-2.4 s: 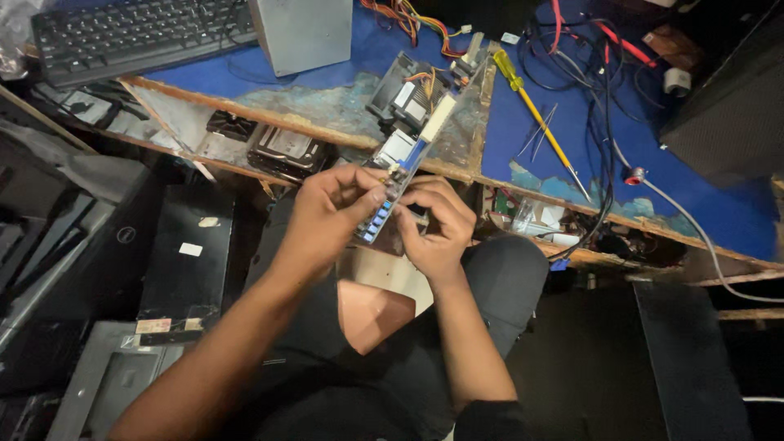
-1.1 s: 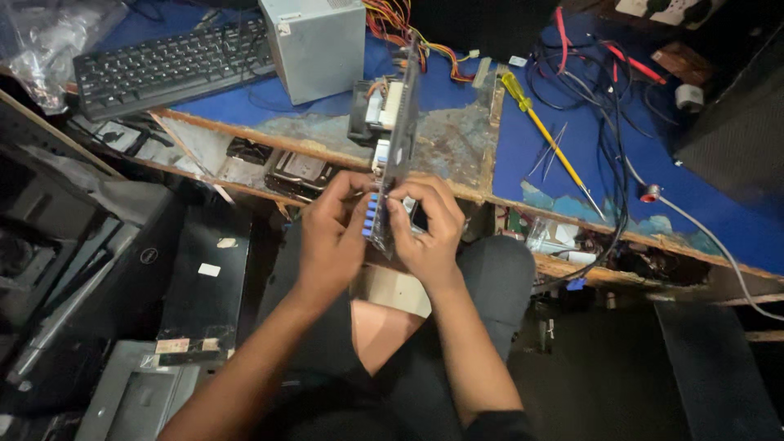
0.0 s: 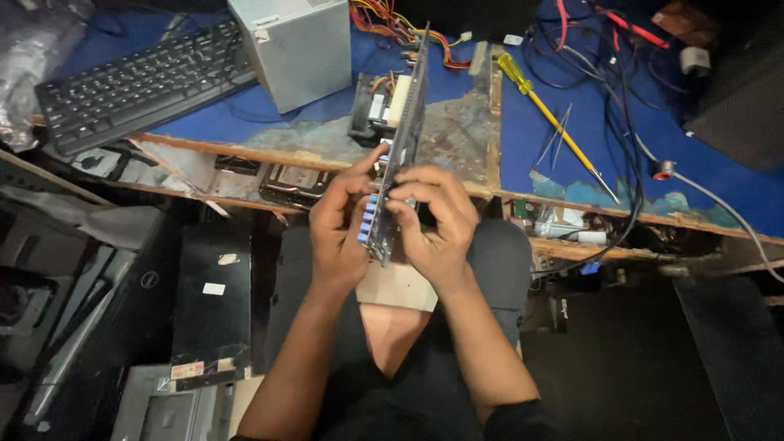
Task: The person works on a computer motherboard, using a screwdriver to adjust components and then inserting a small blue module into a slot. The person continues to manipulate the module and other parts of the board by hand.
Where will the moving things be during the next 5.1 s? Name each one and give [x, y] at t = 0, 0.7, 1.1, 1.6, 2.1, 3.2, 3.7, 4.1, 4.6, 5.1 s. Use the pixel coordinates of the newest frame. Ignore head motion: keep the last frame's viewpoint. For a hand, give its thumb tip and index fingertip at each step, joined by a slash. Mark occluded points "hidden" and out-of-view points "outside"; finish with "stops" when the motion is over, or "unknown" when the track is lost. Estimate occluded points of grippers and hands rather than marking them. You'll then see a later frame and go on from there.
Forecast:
left hand: [370, 194]/[377, 188] [381, 199]/[388, 194] [374, 199]/[379, 196] [366, 204]/[371, 202] [367, 205]/[369, 206] [367, 209]/[370, 210] stops
right hand: [390, 197]/[400, 190] [402, 202]/[412, 196] [393, 206]/[404, 199] [389, 207]/[398, 201] [385, 207]/[396, 202] [389, 210]/[397, 206] stops

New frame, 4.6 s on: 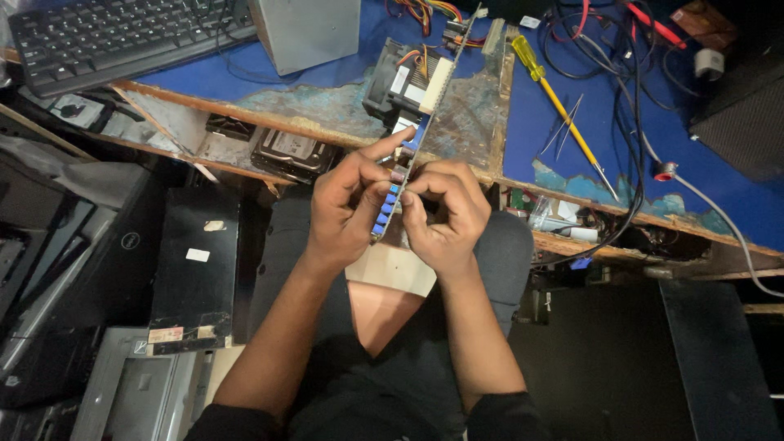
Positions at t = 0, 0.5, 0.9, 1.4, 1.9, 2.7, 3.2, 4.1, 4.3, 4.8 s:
long yellow screwdriver: [564, 113] [564, 113] [564, 113] [564, 113] [564, 113] [564, 113] [564, 113] [570, 116] [594, 63] [740, 142]
left hand: [384, 184]/[387, 187] [385, 186]/[384, 187] [385, 181]/[385, 187] [386, 181]/[384, 186] [384, 181]/[387, 182] [387, 172]/[388, 170] [389, 172]/[389, 169] [394, 161]/[390, 170] [388, 156]/[395, 156] [401, 156]/[404, 162]
right hand: [403, 187]/[416, 185] [404, 187]/[415, 185] [405, 187]/[417, 183] [405, 190]/[417, 185] [406, 191]/[416, 184] [404, 179]/[416, 176] [408, 176]/[426, 182] [549, 86]/[553, 63] [572, 51]/[567, 30] outside

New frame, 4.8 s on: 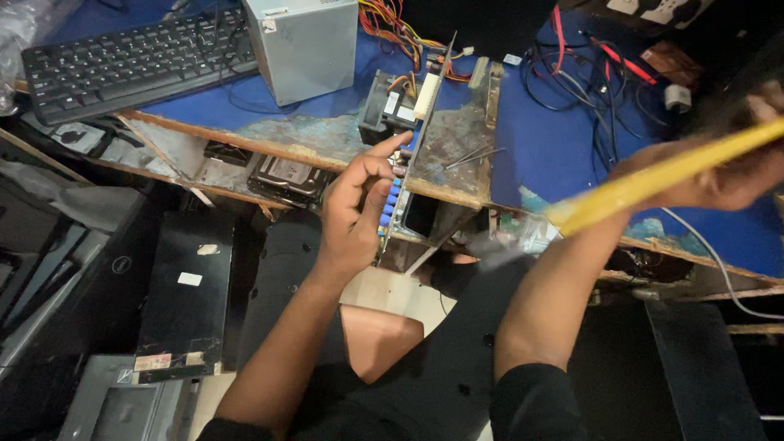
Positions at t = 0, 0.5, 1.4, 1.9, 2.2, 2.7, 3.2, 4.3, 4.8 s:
computer motherboard with fan: [410, 142] [412, 139] [423, 146] [429, 151] [431, 138] [436, 135] [440, 135] [503, 139] [421, 151]
long yellow screwdriver: [686, 165] [609, 218] [599, 231] [601, 232] [604, 129] [530, 147] [609, 176] stops
metal tweezers: [473, 157] [473, 157] [473, 157] [473, 157] [473, 157] [473, 157] [472, 148] hidden [527, 148]
left hand: [389, 178]/[392, 184] [388, 175]/[394, 178] [397, 168]/[401, 176] [402, 175]/[407, 177] [412, 176]/[411, 180] [417, 176]/[419, 185] [421, 174]/[420, 185] [422, 201]/[393, 162] [403, 206]/[380, 161]
right hand: [731, 115]/[773, 102] [540, 203]/[524, 188] [543, 217]/[522, 196] [532, 215]/[514, 196] [550, 158]/[532, 170] [550, 168]/[557, 160] [483, 167]/[482, 155] [548, 185]/[541, 173] [467, 190]/[451, 181]

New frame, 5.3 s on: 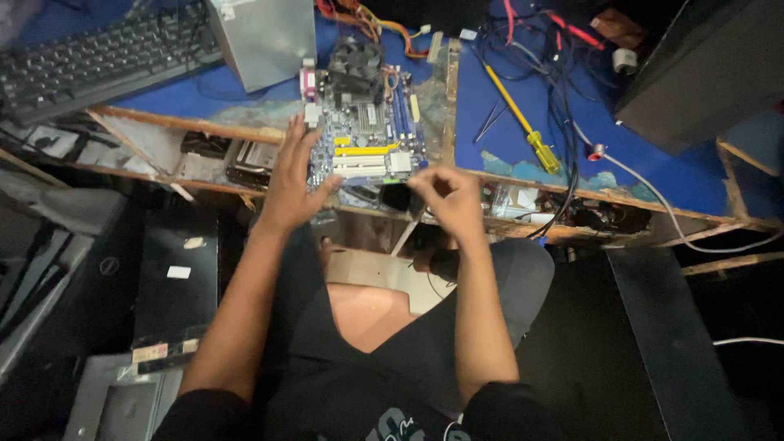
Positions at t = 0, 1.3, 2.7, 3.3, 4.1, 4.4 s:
metal tweezers: [489, 124] [489, 124] [489, 124] [486, 116] [477, 119] [420, 176]
left hand: [338, 176]/[317, 130] [356, 158]/[363, 136] [357, 175]/[366, 154] [372, 198]/[373, 158] stops
right hand: [412, 184]/[417, 185] [384, 183]/[384, 156] [384, 178]/[380, 155] [473, 141]/[478, 126] [475, 148]/[467, 154] [422, 188]/[423, 176]

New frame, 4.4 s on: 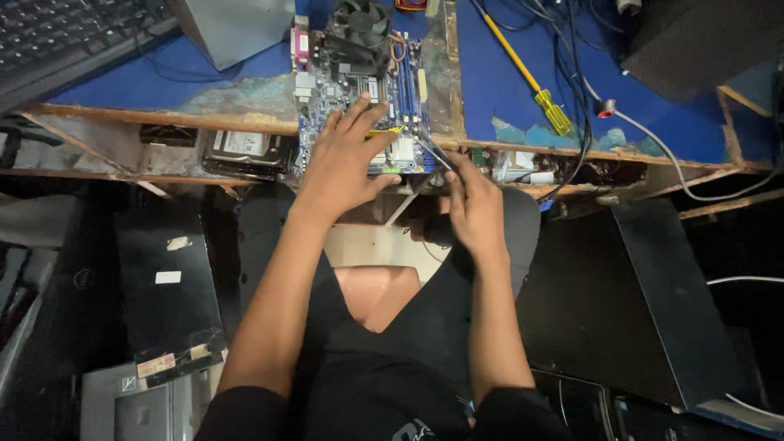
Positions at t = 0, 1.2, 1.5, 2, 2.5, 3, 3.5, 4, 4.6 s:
metal tweezers: [437, 153] [424, 169] [424, 170] [421, 171] [422, 169] [434, 145] stops
right hand: [451, 172]/[450, 157] [442, 199]/[437, 166] [437, 176]/[441, 172] [430, 174]/[442, 174] [429, 170]/[438, 169] [452, 144]/[454, 137] [444, 150]/[453, 144] [444, 146]/[449, 140] [449, 142]/[458, 134]

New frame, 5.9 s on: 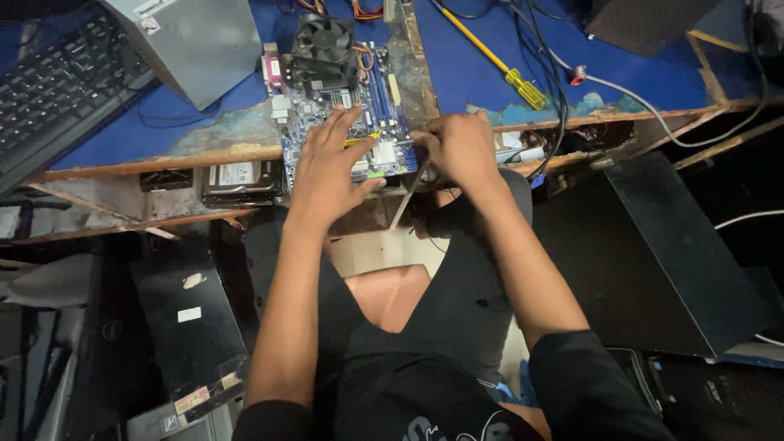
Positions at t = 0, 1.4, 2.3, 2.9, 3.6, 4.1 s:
metal tweezers: [410, 141] [411, 149] [429, 130] [407, 178] [386, 180] [387, 173]
right hand: [420, 136]/[429, 133] [418, 148]/[422, 147] [442, 134]/[435, 120] [413, 185]/[417, 170] [387, 206]/[384, 204] [409, 182]/[402, 179]

